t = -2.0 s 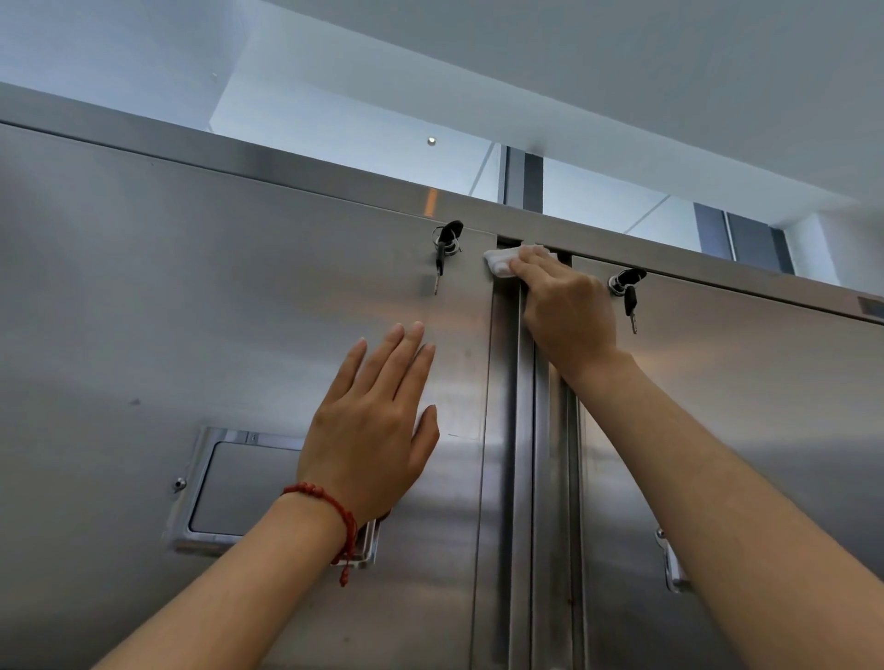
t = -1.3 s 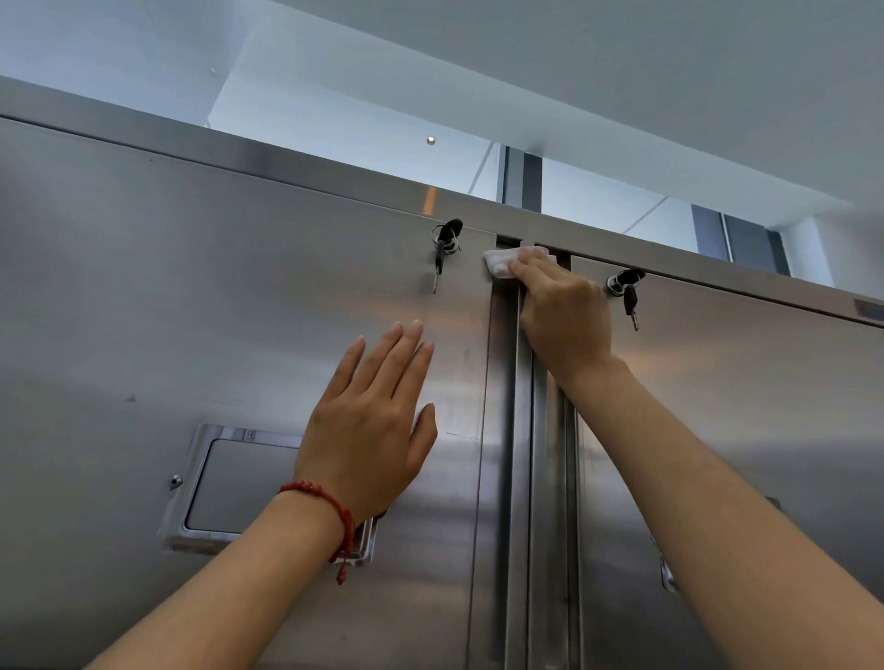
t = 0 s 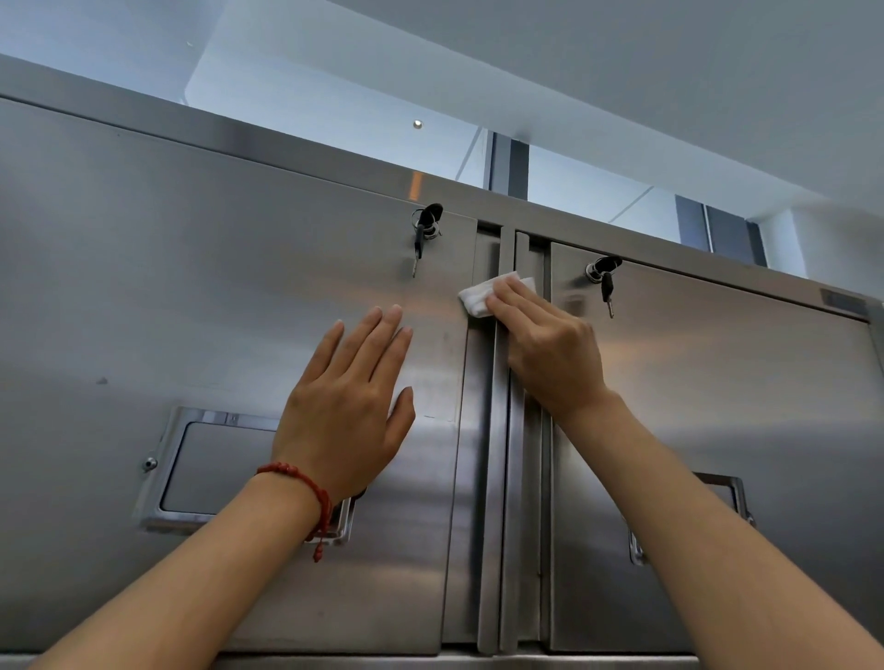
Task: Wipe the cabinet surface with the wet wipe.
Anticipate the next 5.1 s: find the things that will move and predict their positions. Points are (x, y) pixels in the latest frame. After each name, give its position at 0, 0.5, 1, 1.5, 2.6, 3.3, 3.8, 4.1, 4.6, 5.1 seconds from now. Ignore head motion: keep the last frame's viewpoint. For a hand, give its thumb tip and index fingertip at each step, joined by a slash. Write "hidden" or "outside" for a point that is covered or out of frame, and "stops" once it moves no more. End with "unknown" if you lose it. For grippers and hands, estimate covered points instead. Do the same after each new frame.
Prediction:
folded white wet wipe: (493, 296) (492, 319) (492, 347) (490, 372) (489, 396) (489, 426) (491, 440) (492, 455) (491, 448) (491, 456)
right hand: (522, 320)/(493, 301) (523, 345)/(493, 323) (519, 360)/(494, 347) (516, 381)/(492, 370) (508, 419)/(493, 397) (510, 442)/(495, 423) (519, 446)/(495, 433) (523, 461)/(495, 449) (527, 454)/(496, 440) (521, 464)/(497, 449)

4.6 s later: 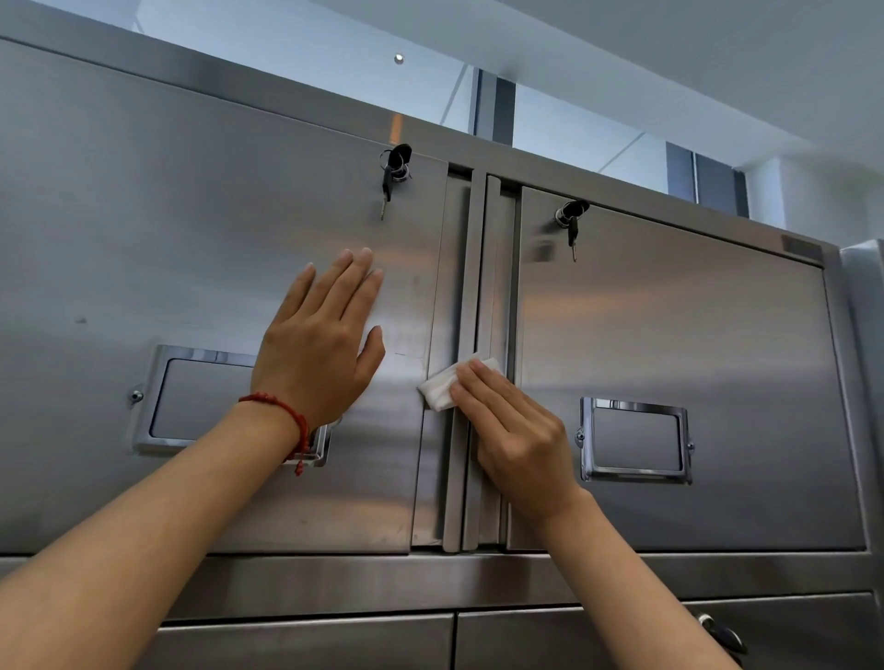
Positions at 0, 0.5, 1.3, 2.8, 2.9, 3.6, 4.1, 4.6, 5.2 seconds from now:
folded white wet wipe: (456, 381) (456, 389) (459, 403) (456, 456) (454, 460) (454, 473) (452, 486) (452, 493) (451, 508)
right hand: (488, 385)/(462, 375) (482, 393)/(463, 383) (484, 407)/(463, 397) (477, 459)/(458, 447) (477, 470)/(457, 456) (479, 481)/(455, 468) (476, 499)/(452, 484) (473, 503)/(452, 489) (468, 519)/(452, 504)

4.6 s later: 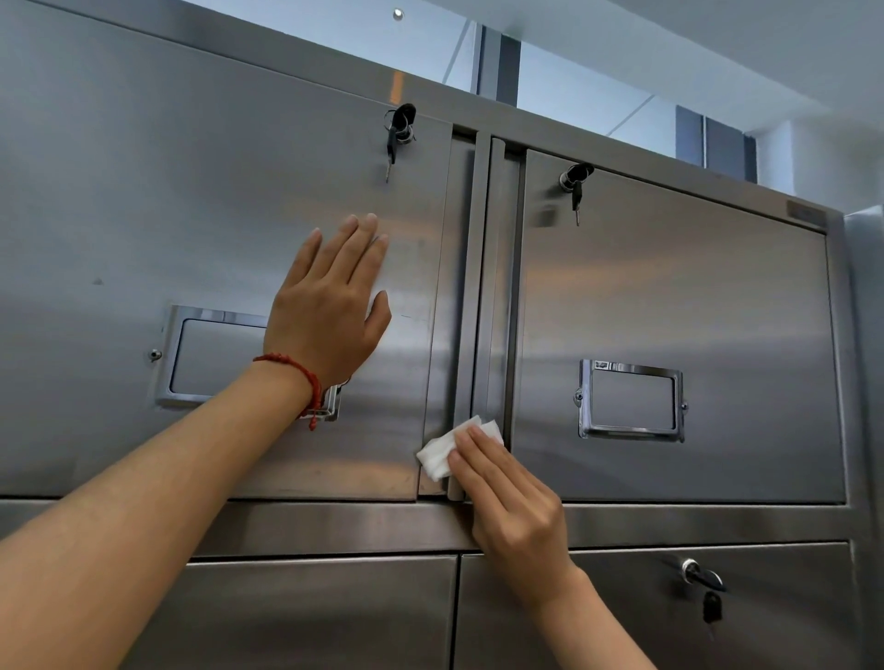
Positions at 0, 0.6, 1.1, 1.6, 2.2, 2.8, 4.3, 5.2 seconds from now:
folded white wet wipe: (456, 448) (455, 461) (454, 484) (451, 487) (450, 494) (448, 496) (448, 418) (455, 323)
right hand: (476, 455)/(456, 445) (471, 470)/(455, 458) (472, 496)/(451, 484) (468, 496)/(450, 485) (468, 506)/(451, 493) (469, 504)/(450, 492) (466, 420)/(454, 408) (489, 333)/(460, 317)

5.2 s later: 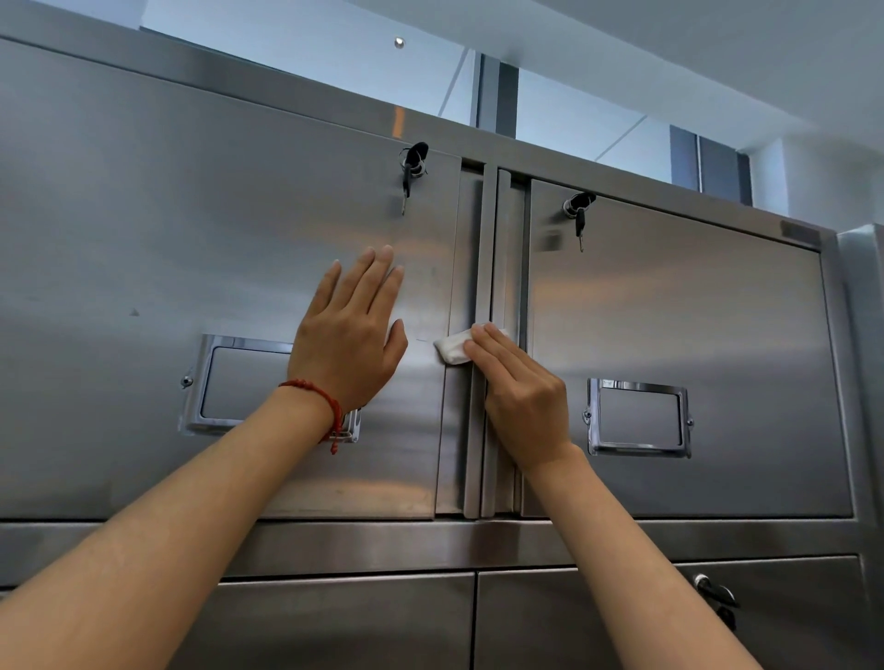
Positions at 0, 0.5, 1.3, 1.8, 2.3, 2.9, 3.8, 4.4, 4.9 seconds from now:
folded white wet wipe: (468, 345) (469, 340) (488, 465) (613, 590) outside outside outside outside outside
left hand: (400, 315)/(390, 272) (401, 321)/(390, 279) (410, 483)/(408, 430) (516, 614)/(496, 537) outside/(591, 656) outside outside outside outside
right hand: (501, 354)/(473, 340) (497, 348)/(474, 335) (511, 479)/(493, 460) (664, 601)/(609, 576) outside outside outside outside outside

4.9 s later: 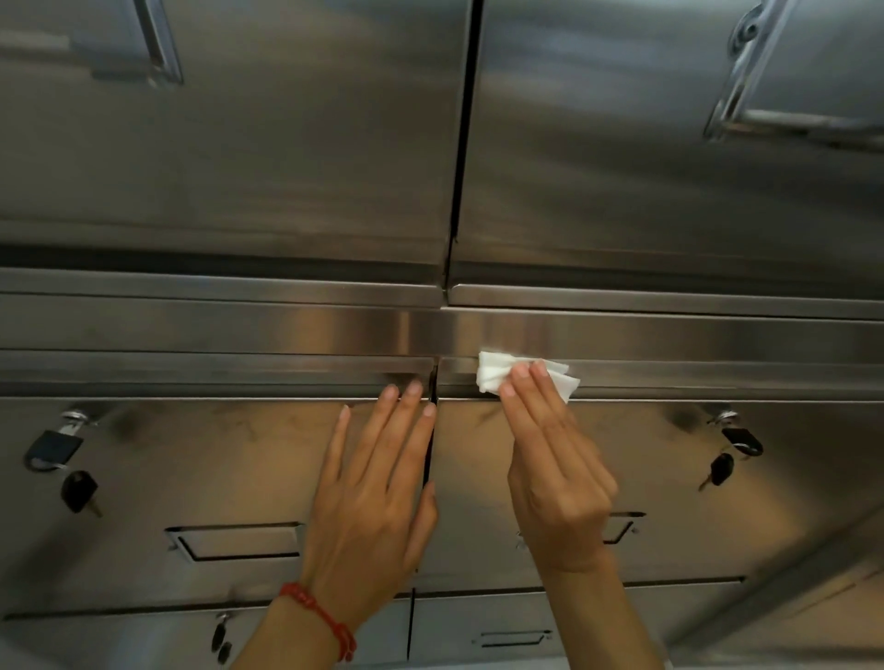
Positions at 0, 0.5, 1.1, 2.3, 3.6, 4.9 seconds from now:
folded white wet wipe: (525, 376) (508, 372) (492, 372) (508, 365) (517, 365) (542, 365)
right hand: (522, 401)/(508, 376) (502, 410)/(497, 373) (476, 409)/(460, 369) (495, 408)/(491, 357) (486, 417)/(503, 357) (502, 415)/(524, 361)

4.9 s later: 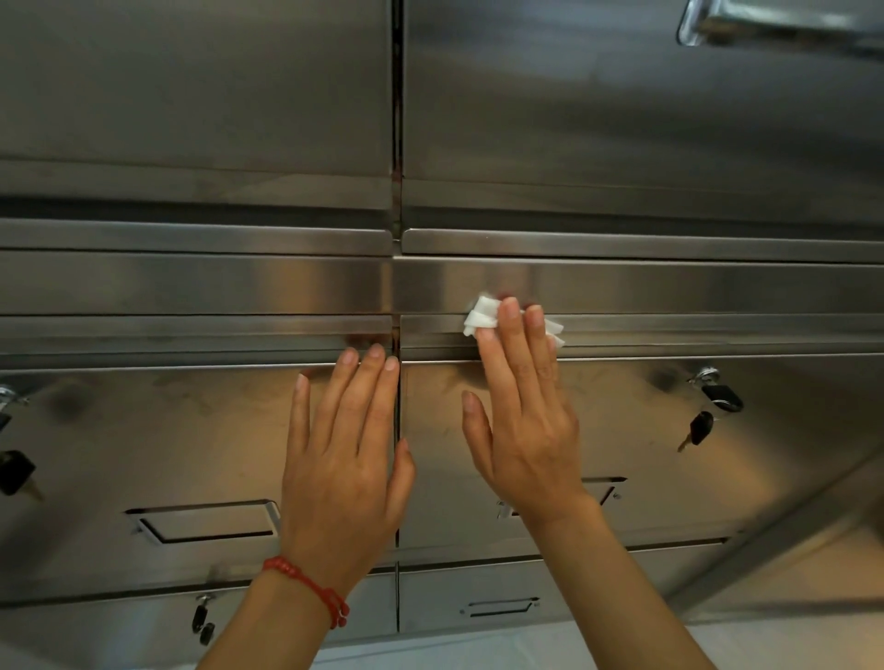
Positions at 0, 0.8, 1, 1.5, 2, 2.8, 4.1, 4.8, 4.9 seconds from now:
folded white wet wipe: (512, 322) (493, 321) (511, 322) (496, 321) (477, 320) (550, 322) (589, 328) (597, 330) (612, 329)
left hand: (398, 428)/(384, 354) (396, 428)/(384, 353) (397, 427)/(383, 353) (397, 427)/(383, 355) (396, 426)/(383, 354) (420, 436)/(399, 360) (484, 431)/(469, 355) stops
right hand: (471, 377)/(492, 318) (441, 377)/(478, 313) (461, 376)/(498, 310) (444, 377)/(478, 313) (432, 379)/(459, 309) (496, 377)/(542, 310) (557, 379)/(570, 316) (570, 377)/(576, 314) (580, 376)/(590, 312)

